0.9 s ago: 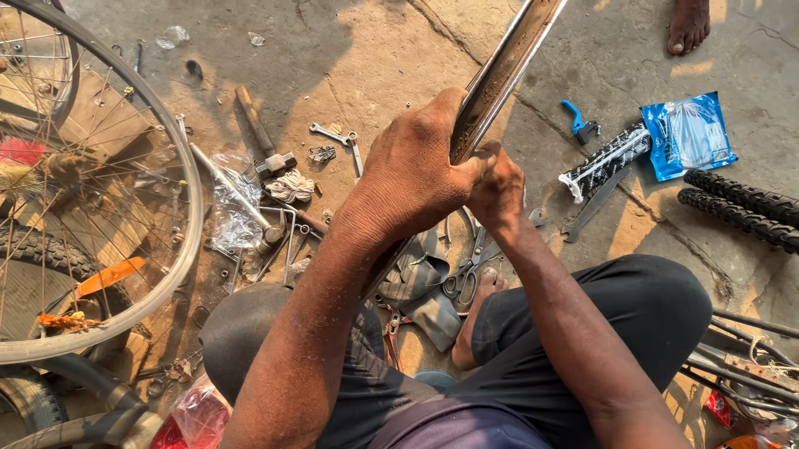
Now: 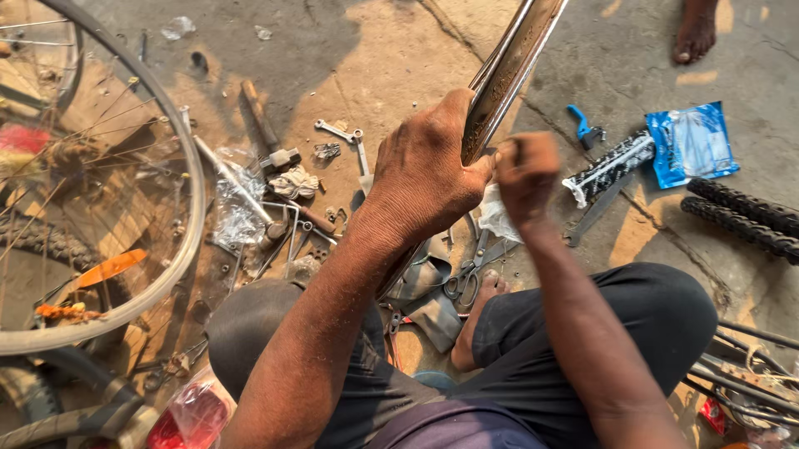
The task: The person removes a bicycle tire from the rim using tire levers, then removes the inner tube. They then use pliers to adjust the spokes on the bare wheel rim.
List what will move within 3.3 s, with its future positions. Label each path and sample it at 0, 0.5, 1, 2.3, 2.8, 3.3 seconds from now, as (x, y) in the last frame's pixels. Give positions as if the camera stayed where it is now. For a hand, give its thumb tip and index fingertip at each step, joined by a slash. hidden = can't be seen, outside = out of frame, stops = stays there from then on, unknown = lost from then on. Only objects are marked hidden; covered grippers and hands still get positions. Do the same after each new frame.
rusty spoked bicycle wheel rim: (468, 150) (460, 155) (474, 112) (487, 130) (495, 134) (501, 143)
metal pliers: (479, 239) (463, 222) (455, 212) (476, 218) (493, 223) (495, 230)
left hand: (492, 156)/(467, 122) (492, 153)/(466, 120) (423, 114)/(411, 94) (484, 108)/(468, 100) (485, 130)/(483, 110) (491, 138)/(494, 117)
right hand: (514, 146)/(512, 145) (448, 209)/(474, 197) (443, 225)/(462, 219) (470, 226)/(461, 219) (489, 230)/(473, 222) (487, 229)/(473, 213)

